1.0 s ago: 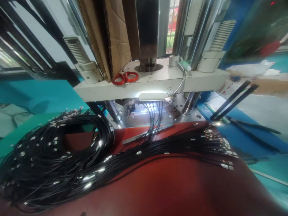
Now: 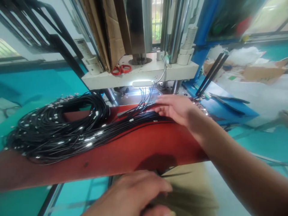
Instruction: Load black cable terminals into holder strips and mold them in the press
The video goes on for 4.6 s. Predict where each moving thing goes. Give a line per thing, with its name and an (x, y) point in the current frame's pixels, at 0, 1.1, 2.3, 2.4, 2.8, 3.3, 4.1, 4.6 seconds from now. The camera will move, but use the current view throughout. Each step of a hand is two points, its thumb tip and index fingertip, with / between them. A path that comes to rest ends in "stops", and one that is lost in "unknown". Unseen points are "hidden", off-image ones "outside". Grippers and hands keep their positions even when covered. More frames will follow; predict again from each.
bunch of black cables with terminals: hidden (135, 118) (133, 119) (133, 119) (133, 119) (135, 119) (134, 118) (138, 109)
right hand: (159, 101)/(158, 98) (146, 114)/(143, 112) (145, 120)/(145, 118) (145, 120)/(146, 119) (144, 117)/(144, 115) (147, 121)/(146, 118) (152, 115)/(147, 104) (170, 106)/(162, 96)

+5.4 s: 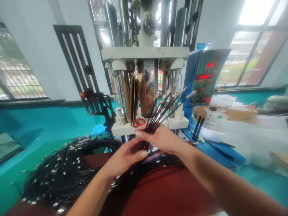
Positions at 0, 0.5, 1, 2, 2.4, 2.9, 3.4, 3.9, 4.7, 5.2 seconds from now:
metal holder strip: hidden hidden hidden (179, 159) (179, 162) (176, 164) (174, 163) (181, 166) (177, 165) (181, 165)
bunch of black cables with terminals: (152, 127) (157, 150) (177, 184) (171, 195) (171, 191) (173, 194) (174, 192) (170, 188) (173, 189) (168, 183)
left hand: (149, 155)/(152, 146) (165, 166)/(168, 162) (188, 197)/(193, 199) (179, 188)/(178, 191) (183, 189)/(178, 191) (186, 192)/(186, 198) (189, 190)/(188, 198) (173, 173)/(178, 180) (186, 184)/(185, 193) (172, 171)/(173, 171)
right hand: (138, 135)/(136, 132) (150, 126)/(146, 131) (171, 156)/(166, 158) (189, 167)/(182, 163) (191, 172)/(182, 167) (188, 174)/(179, 169) (187, 179)/(179, 171) (192, 173)/(185, 171) (189, 177)/(181, 172) (193, 174)/(186, 171)

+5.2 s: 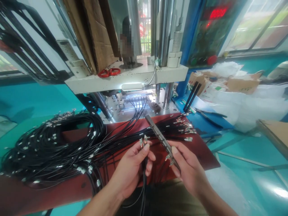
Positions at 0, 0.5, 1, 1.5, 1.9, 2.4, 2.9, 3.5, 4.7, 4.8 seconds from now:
bunch of black cables with terminals: (145, 157) (144, 158) (149, 160) (149, 160) (145, 161) stops
left hand: (150, 145)/(152, 144) (149, 144)/(152, 146) (164, 153)/(159, 158) (163, 153)/(159, 158) (154, 148)/(152, 148) (157, 151)/(154, 154) (159, 149)/(157, 157) (160, 149)/(156, 157) (147, 153)/(149, 150) (147, 151)/(149, 149)
right hand: (173, 147)/(167, 143) (172, 145)/(167, 143) (170, 146)/(164, 143) (168, 150)/(163, 145) (172, 147)/(167, 144) (172, 146)/(166, 144) (171, 148)/(165, 143) (171, 148)/(165, 144) (175, 149)/(168, 146) (175, 149)/(168, 146)

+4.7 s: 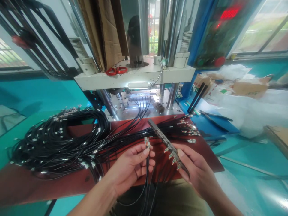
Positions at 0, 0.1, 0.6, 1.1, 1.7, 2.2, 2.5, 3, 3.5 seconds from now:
metal holder strip: (167, 143) (167, 143) (164, 145) (162, 145) (165, 143) (164, 146) (161, 147) stops
bunch of black cables with terminals: (148, 161) (148, 160) (149, 161) (149, 163) (145, 162) (149, 165) (148, 168) (146, 170) (142, 166)
left hand: (149, 151)/(151, 149) (150, 150)/(152, 148) (161, 148)/(158, 150) (160, 149)/(158, 150) (145, 137)/(150, 138) (158, 146)/(157, 150) (157, 146)/(156, 150) (156, 145)/(156, 150) (144, 141)/(145, 145)
right hand: (178, 149)/(170, 146) (178, 149)/(170, 146) (176, 150)/(168, 147) (174, 153)/(166, 148) (178, 150)/(169, 147) (176, 152)/(168, 147) (175, 154)/(166, 148) (173, 157)/(166, 150) (174, 152)/(168, 147)

